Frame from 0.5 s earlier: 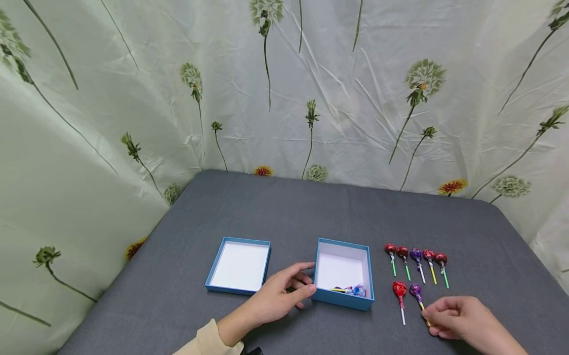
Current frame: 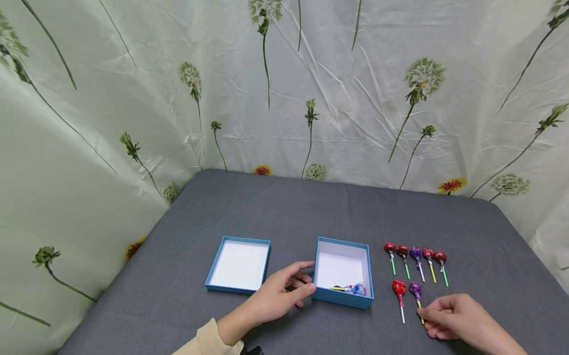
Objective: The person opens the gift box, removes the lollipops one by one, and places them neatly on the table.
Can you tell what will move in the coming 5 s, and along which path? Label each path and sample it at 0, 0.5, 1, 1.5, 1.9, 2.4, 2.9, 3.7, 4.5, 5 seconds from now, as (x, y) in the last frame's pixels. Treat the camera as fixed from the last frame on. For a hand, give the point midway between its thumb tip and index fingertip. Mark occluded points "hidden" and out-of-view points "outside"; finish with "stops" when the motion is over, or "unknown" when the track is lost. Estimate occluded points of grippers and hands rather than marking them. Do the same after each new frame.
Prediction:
right hand: (420, 319) (418, 320) (422, 315) (417, 271) (376, 252) (344, 261) (331, 274) (326, 261) (334, 257) (336, 263)

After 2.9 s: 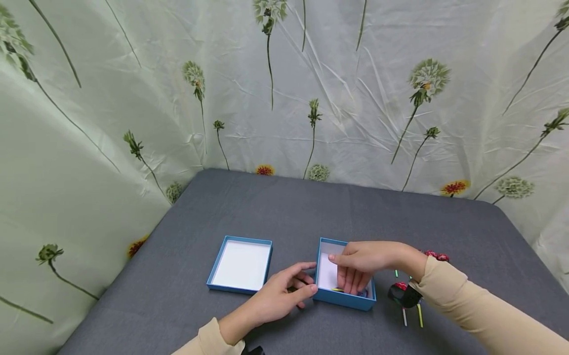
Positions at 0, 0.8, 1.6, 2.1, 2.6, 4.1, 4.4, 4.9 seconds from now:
right hand: (334, 275) (328, 262) (336, 258) (338, 264) (338, 270) (345, 280) stops

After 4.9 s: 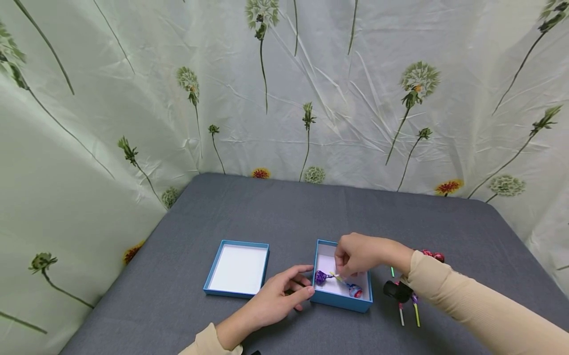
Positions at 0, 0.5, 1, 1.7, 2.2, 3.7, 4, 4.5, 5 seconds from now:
dark purple lollipop with white stick: (325, 277) (326, 267) (354, 255) (411, 257) (428, 273) (435, 292) stops
right hand: (340, 277) (343, 274) (367, 271) (420, 285) (435, 302) (436, 321) (434, 326) stops

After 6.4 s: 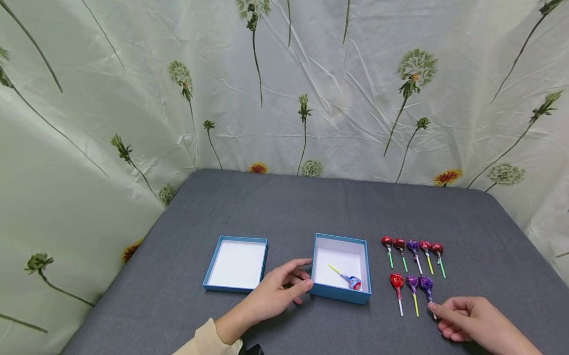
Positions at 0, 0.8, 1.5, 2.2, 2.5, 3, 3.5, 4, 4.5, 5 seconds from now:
blue and red lollipop with yellow stick: (350, 281) (350, 281) (350, 281) (350, 281) (350, 281) (350, 282) (349, 282) (341, 283) (344, 286) (339, 283)
right hand: (431, 316) (431, 279) (351, 258) (331, 269) (331, 270) (331, 273) (332, 275) (332, 270) (335, 284) (332, 284)

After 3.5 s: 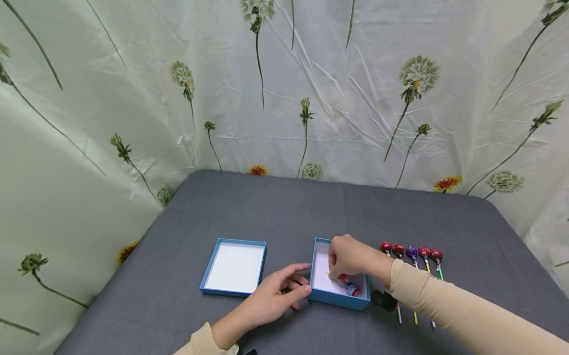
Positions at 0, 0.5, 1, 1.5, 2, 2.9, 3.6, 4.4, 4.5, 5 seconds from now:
blue and red lollipop with yellow stick: (349, 287) (340, 287) (343, 291) (338, 288) (336, 285) (331, 274) (333, 276) (326, 269) (326, 269) (325, 273)
right hand: (331, 279) (331, 274) (334, 288) (331, 288) (333, 284) (336, 269) (337, 273) (339, 271) (340, 273) (336, 283)

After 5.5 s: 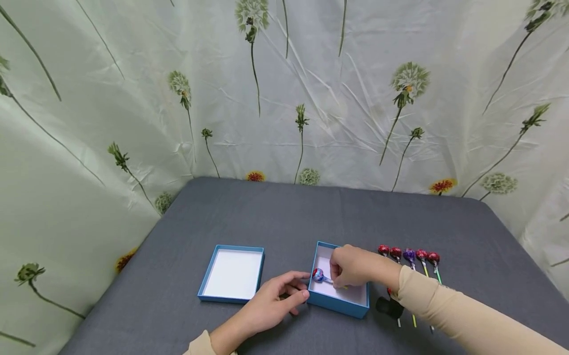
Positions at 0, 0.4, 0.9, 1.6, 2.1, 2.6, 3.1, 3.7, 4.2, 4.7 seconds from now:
blue and red lollipop with yellow stick: (322, 277) (322, 278) (320, 274) (328, 260) (338, 255) (361, 251) (399, 258) (438, 282) (440, 300) (439, 299)
right hand: (334, 286) (334, 287) (331, 283) (339, 274) (348, 272) (369, 269) (408, 277) (444, 303) (446, 316) (442, 318)

